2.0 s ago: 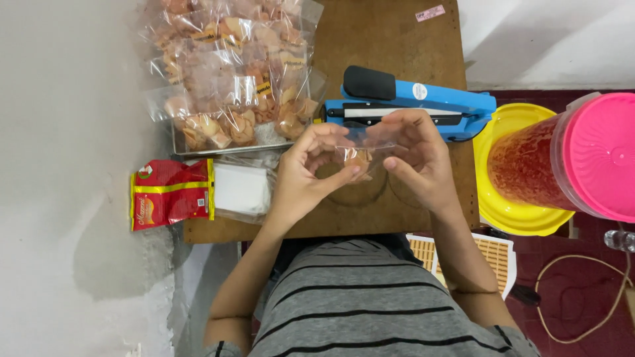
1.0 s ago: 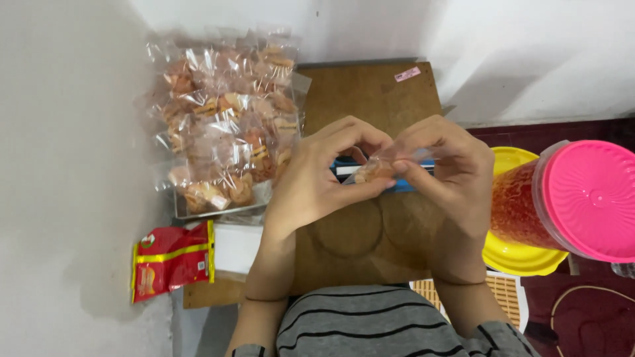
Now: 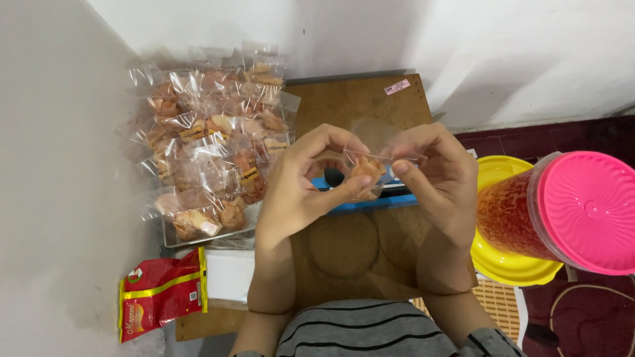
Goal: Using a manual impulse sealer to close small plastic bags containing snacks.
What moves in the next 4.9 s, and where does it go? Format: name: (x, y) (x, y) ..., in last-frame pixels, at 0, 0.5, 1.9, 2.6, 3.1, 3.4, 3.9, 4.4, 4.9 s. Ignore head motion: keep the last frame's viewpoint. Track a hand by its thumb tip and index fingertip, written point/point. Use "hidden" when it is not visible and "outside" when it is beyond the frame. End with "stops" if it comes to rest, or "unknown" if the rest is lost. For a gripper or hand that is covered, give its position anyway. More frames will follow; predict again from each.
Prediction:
small clear bag of chips: (366, 173) (369, 168) (370, 174) (367, 176) (366, 178) (364, 182) (367, 179) (368, 173) (323, 199)
left hand: (373, 173)/(365, 157) (367, 156)/(361, 160) (386, 168)/(374, 150) (378, 170)/(370, 149) (380, 168)/(366, 140) (373, 169)/(357, 133) (373, 164)/(348, 117) (370, 155)/(341, 114) (330, 167)/(305, 143)
right hand: (394, 161)/(399, 155) (396, 159)/(400, 156) (391, 166)/(394, 165) (390, 168)/(393, 165) (385, 167)/(388, 166) (382, 172)/(385, 169) (396, 161)/(395, 160) (395, 158)/(395, 154) (345, 190)/(345, 166)

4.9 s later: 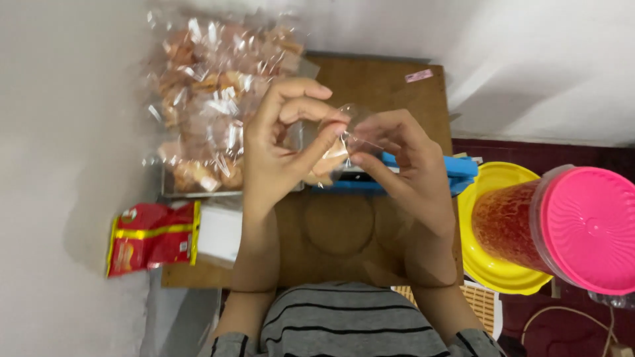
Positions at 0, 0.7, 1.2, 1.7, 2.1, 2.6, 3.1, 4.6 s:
small clear bag of chips: (332, 157) (212, 158) (252, 137) (242, 137) hidden hidden hidden hidden
small clear bag of round chips: hidden hidden hidden (270, 144) (254, 136) (279, 161) (344, 202) (379, 214)
left hand: (346, 123)/(325, 91) (216, 157)/(206, 148) (268, 149)/(267, 128) (240, 136)/(251, 121) (256, 143)/(258, 119) (278, 155)/(256, 135) (341, 191)/(332, 180) (368, 182)/(384, 178)
right hand: (355, 154)/(360, 128) (259, 157)/(238, 125) (284, 148)/(266, 96) (287, 144)/(268, 119) (256, 131)/(242, 115) (281, 154)/(306, 98) (359, 184)/(381, 153) (407, 176)/(410, 181)

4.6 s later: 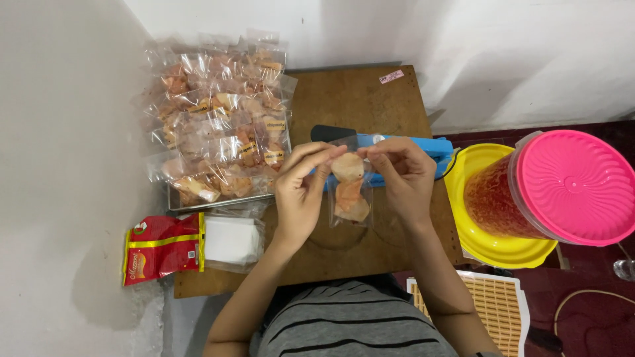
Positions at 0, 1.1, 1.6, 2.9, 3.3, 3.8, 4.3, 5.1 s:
small clear bag of round chips: (349, 185) (311, 214) (359, 201) (369, 191) (370, 191) (369, 190) (367, 189) (360, 189)
left hand: (330, 155)/(342, 148) (304, 194)/(294, 176) (331, 178)/(333, 161) (329, 147)/(338, 135) (324, 152)/(333, 139) (320, 155)/(328, 142) (317, 158)/(325, 147) (309, 158)/(320, 147)
right hand: (369, 150)/(371, 153) (314, 210)/(311, 183) (365, 197)/(367, 173) (379, 180)/(376, 171) (379, 180)/(377, 174) (378, 178)/(377, 173) (377, 179)/(375, 174) (329, 147)/(322, 143)

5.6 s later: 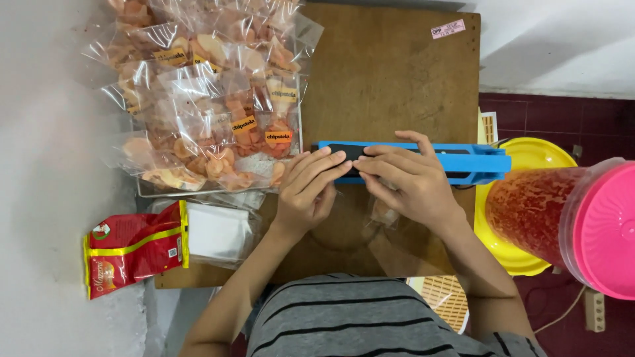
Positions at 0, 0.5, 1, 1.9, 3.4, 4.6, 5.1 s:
small clear bag of round chips: (384, 203) (384, 203) (384, 203) (384, 203) (400, 207) (400, 212) (383, 224)
left hand: (330, 172)/(350, 165) (329, 173)/(350, 164) (329, 175)/(348, 166) (333, 178)/(357, 167) (353, 233)/(384, 243) (334, 229)/(361, 238) (371, 253)/(353, 215)
right hand: (363, 169)/(360, 170) (360, 167)/(361, 174) (363, 167)/(365, 177) (370, 174)/(369, 177) (400, 206)/(394, 202) (399, 215)/(399, 207) (380, 250)/(391, 235)

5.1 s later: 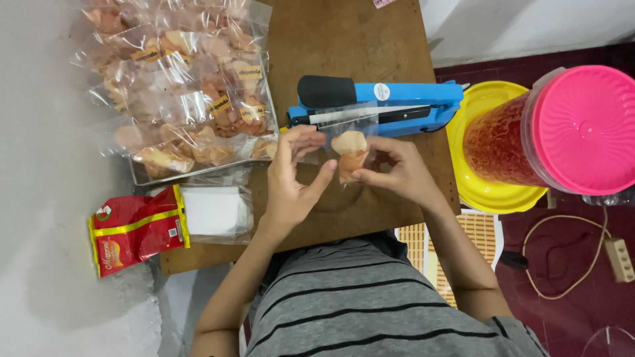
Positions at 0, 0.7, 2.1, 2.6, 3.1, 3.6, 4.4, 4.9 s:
small clear bag of round chips: (350, 151) (325, 164) (317, 167) (315, 170) (307, 172) (309, 168) (317, 143) (326, 137)
left hand: (333, 160)/(312, 129) (326, 165)/(307, 136) (314, 177)/(297, 152) (312, 179)/(294, 153) (304, 176)/(287, 151) (312, 173)/(300, 158) (311, 129)/(305, 126) (314, 137)/(308, 137)
right hand: (352, 174)/(359, 159) (358, 148)/(359, 130) (335, 160)/(336, 142) (329, 162)/(333, 148) (314, 165)/(319, 153) (298, 170)/(301, 156) (332, 125)/(336, 121) (375, 128)/(377, 100)

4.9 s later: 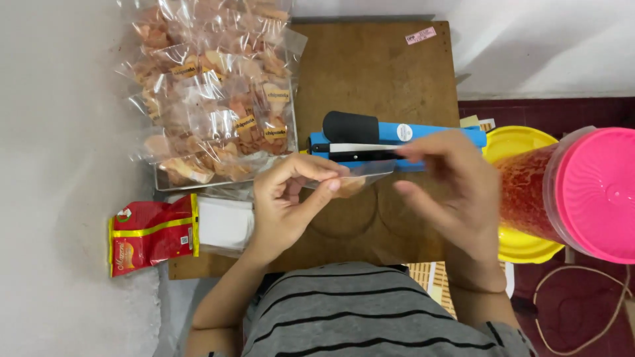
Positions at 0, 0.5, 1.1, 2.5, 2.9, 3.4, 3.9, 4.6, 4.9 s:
small clear bag of round chips: (347, 181) (349, 163) (359, 148) (367, 151) (368, 159) (366, 180) (283, 211) (211, 124) (217, 150)
left hand: (336, 182)/(330, 181) (353, 157)/(342, 147) (375, 139)/(360, 128) (366, 141)/(350, 136) (368, 150)/(350, 145) (368, 170)/(354, 161) (278, 191)/(264, 183) (227, 174)/(206, 135) (195, 151)/(191, 143)
right hand: (396, 178)/(402, 153) (357, 153)/(365, 150) (376, 127)/(383, 127) (391, 127)/(395, 129) (384, 145)/(391, 140) (378, 162)/(385, 160) (294, 205)/(300, 190) (238, 128)/(235, 121) (246, 149)/(241, 143)

